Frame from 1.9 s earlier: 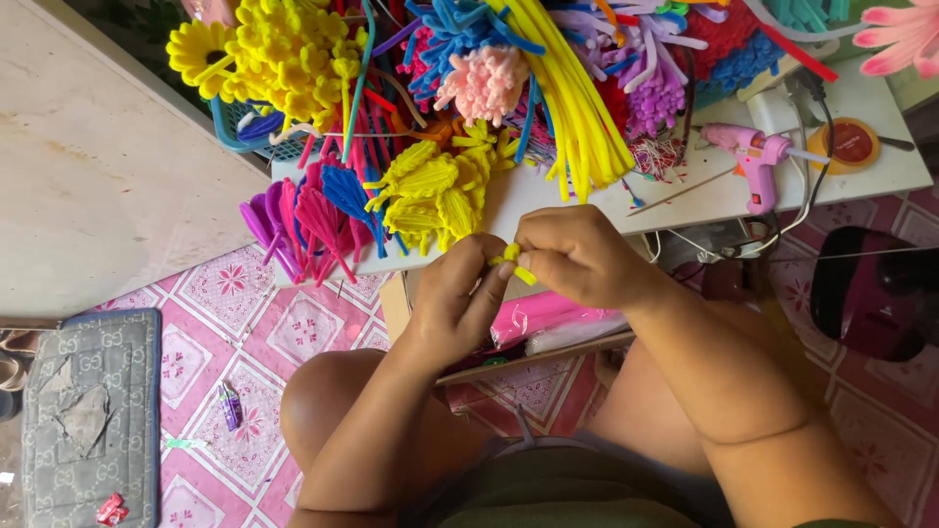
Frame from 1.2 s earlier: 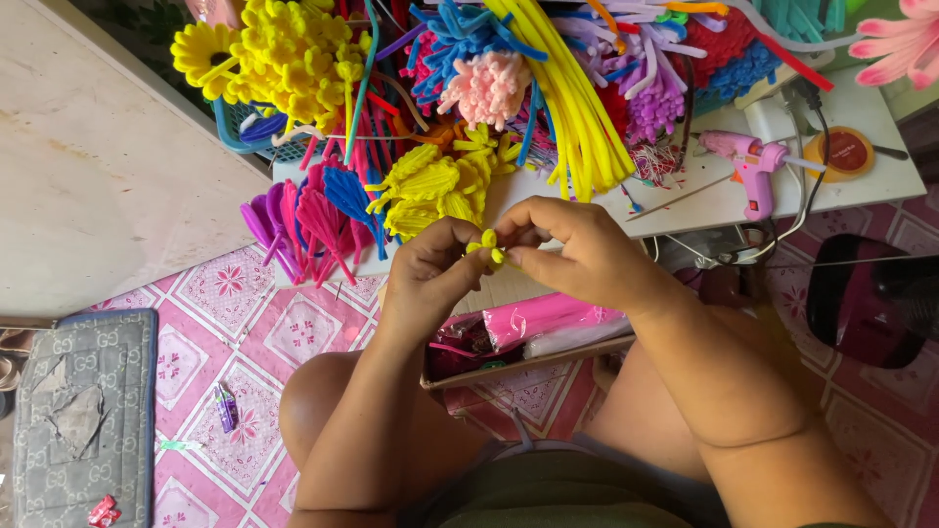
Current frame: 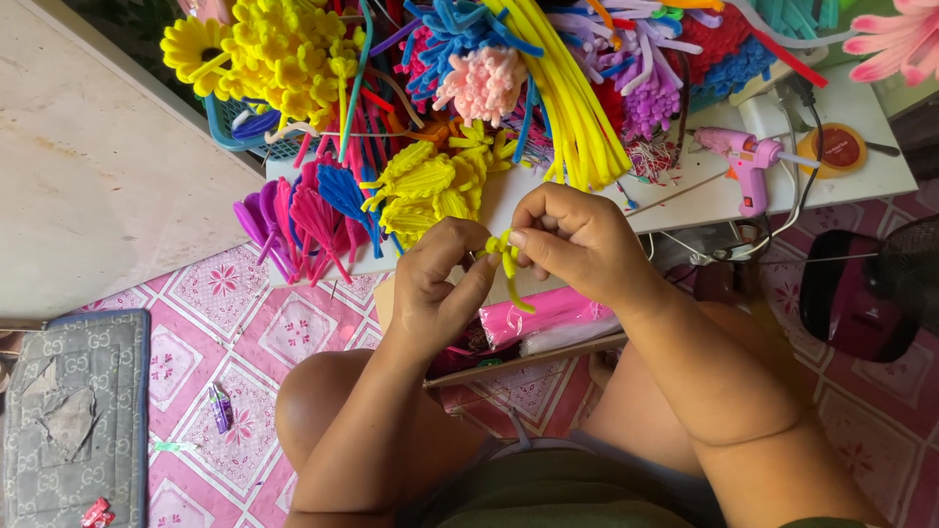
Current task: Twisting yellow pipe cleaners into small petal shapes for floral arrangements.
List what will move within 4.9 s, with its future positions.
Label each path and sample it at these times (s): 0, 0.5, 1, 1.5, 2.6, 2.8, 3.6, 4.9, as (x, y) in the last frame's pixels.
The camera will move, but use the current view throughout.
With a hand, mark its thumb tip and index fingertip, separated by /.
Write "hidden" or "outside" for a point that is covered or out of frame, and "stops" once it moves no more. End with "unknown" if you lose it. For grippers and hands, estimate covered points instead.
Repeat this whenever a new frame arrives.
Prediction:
small yellow pipe cleaner flower: (502, 249) (489, 255) (492, 261) (488, 256) (498, 246) (501, 227) (493, 233) (499, 241)
left hand: (495, 253)/(490, 256) (494, 265)/(492, 259) (497, 274)/(497, 265) (492, 269)/(494, 263) (507, 259)/(500, 254) (496, 242)/(500, 243) (501, 245)/(498, 244) (494, 236)/(502, 261)
right hand: (520, 236)/(517, 240) (510, 238)/(496, 237) (512, 251)/(508, 257) (510, 257)/(503, 254) (519, 235)/(515, 243) (516, 228)/(518, 236) (510, 231)/(510, 238) (510, 240)/(512, 246)

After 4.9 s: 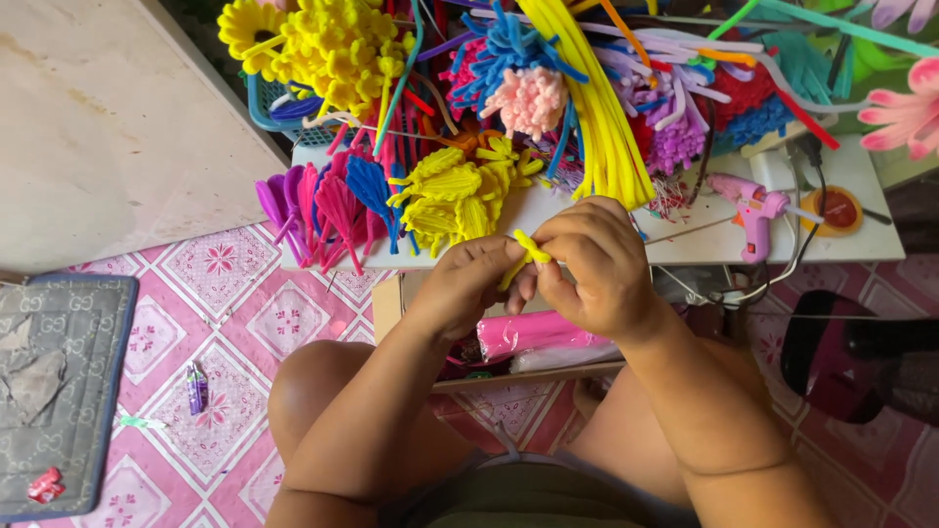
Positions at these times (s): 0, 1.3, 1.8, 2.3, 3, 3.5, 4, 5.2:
small yellow pipe cleaner flower: (530, 249) (527, 241) (519, 234) (517, 247) (520, 251) (509, 229) (513, 246) (508, 239)
left hand: (523, 245)/(527, 269) (521, 251)/(525, 268) (512, 239)/(515, 229) (517, 259)/(520, 246) (513, 258)/(516, 252) (512, 240)/(512, 226) (517, 257)/(518, 249) (500, 245)/(500, 238)
right hand: (543, 249)/(544, 255) (540, 240)/(536, 237) (539, 242)/(535, 247) (530, 251)/(540, 267) (537, 245)/(532, 254) (525, 231)/(526, 247) (536, 231)/(537, 251) (524, 237)/(525, 229)

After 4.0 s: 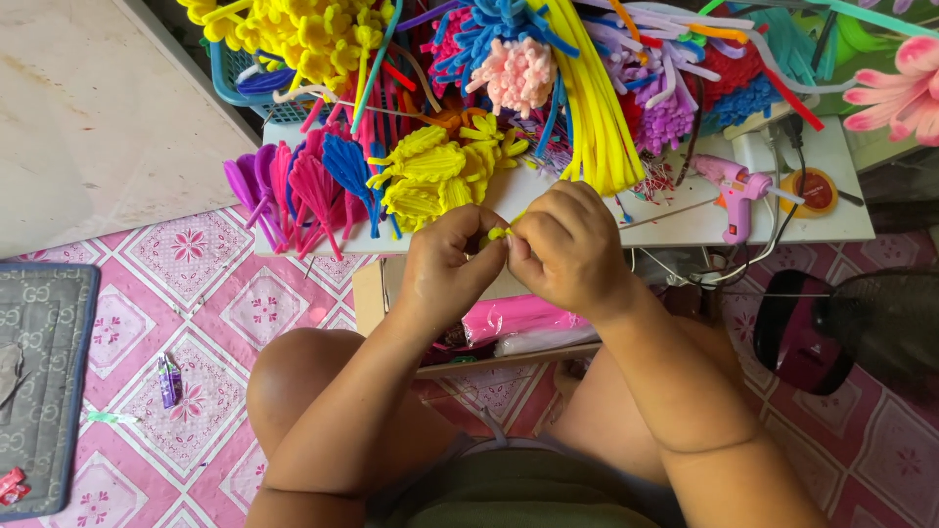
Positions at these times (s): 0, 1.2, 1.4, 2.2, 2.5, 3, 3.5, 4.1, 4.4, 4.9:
small yellow pipe cleaner flower: (499, 232) (494, 224) (496, 233) (505, 236) (502, 244) (494, 233) (488, 356) (477, 403) (473, 407) (276, 77)
left hand: (503, 243)/(503, 234) (486, 230)/(485, 223) (494, 236)/(493, 234) (492, 237)/(490, 230) (499, 243)/(493, 237) (494, 245)/(488, 221) (491, 358)/(498, 349) (476, 401)/(490, 392) (463, 402)/(479, 394) (270, 86)/(279, 61)
right hand: (523, 215)/(524, 237) (511, 222)/(512, 214) (524, 217)/(531, 244) (518, 229)/(497, 221) (513, 231)/(510, 244) (513, 224)/(507, 234) (505, 340)/(494, 339) (537, 372)/(524, 382) (555, 403)/(543, 396) (552, 283)/(535, 281)

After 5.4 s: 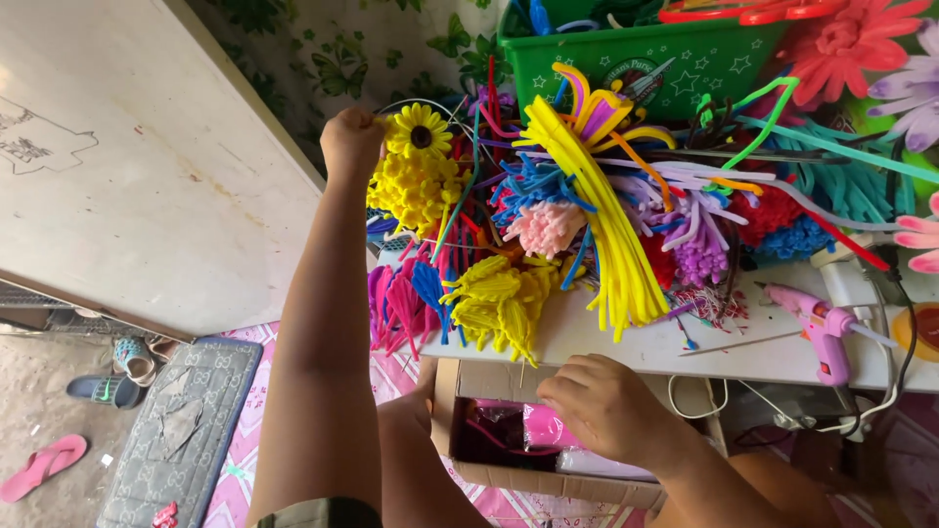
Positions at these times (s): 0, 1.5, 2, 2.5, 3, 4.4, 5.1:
yellow pipe cleaner: hidden hidden (643, 442) (565, 382) (583, 328) (562, 327) (605, 423)
left hand: (375, 130)/(370, 140) (603, 349)/(615, 336) outside (548, 392)/(560, 385) (564, 351)/(569, 348) (555, 328)/(553, 341) (554, 358)/(550, 358)
right hand: (545, 399)/(547, 402) (622, 310)/(623, 279) (688, 434)/(672, 379) (578, 383)/(576, 376) (591, 326)/(595, 318) (579, 326)/(572, 326) (566, 351)/(562, 364)

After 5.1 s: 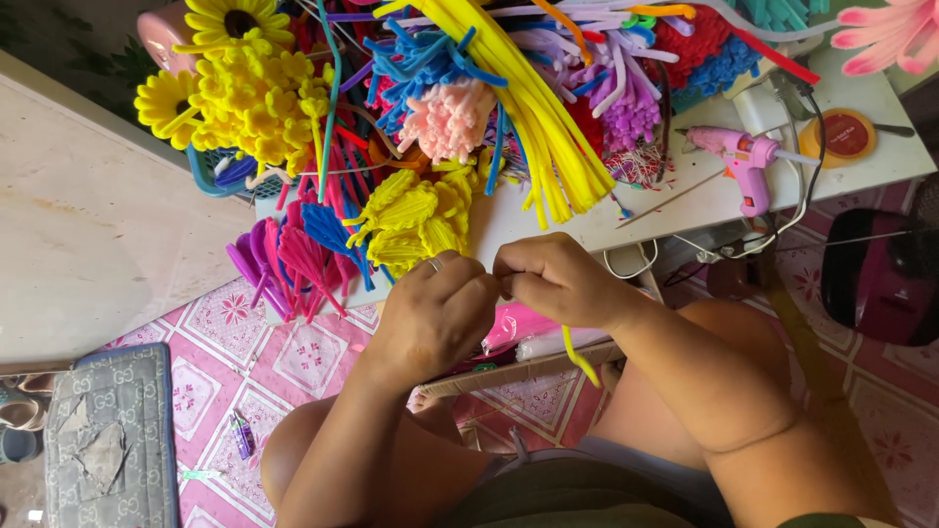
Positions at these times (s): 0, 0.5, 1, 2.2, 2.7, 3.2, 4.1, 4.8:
yellow pipe cleaner: (569, 345) (491, 295) (489, 301) (486, 290) (466, 294) (466, 288) (464, 293) (468, 285)
left hand: (497, 292)/(493, 292) (490, 301)/(492, 328) (485, 299)/(489, 318) (486, 289)/(484, 290) (470, 294)/(464, 300) (469, 293)/(466, 299) (463, 289)/(465, 303) (465, 282)/(467, 298)
right hand: (508, 276)/(507, 292) (504, 286)/(520, 302) (502, 291)/(506, 303) (499, 293)/(507, 304) (485, 278)/(486, 281) (468, 279)/(467, 276) (472, 291)/(462, 292) (478, 288)/(470, 282)

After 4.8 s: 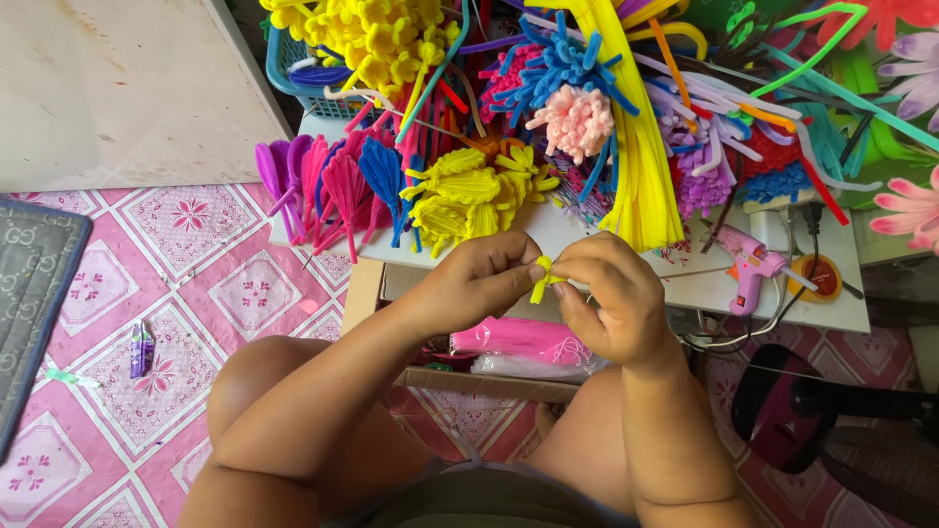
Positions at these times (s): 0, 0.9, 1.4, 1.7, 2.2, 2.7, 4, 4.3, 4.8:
yellow pipe cleaner: (544, 273) (552, 291) (538, 259) (540, 272) (550, 280) (551, 277) (554, 277) (561, 291) (557, 285)
left hand: (536, 269)/(532, 285) (546, 296)/(540, 295) (533, 266)/(526, 270) (539, 275)/(528, 275) (536, 292)/(526, 295) (548, 274)/(544, 278) (539, 281)/(545, 285) (552, 299)/(552, 288) (554, 286)/(544, 288)
right hand: (560, 277)/(554, 269) (564, 281)/(562, 288) (541, 279)/(536, 277) (547, 289)/(542, 290) (584, 267)/(580, 272) (566, 276)/(561, 277) (588, 284)/(579, 277) (579, 289)/(575, 299) (581, 276)/(578, 288)

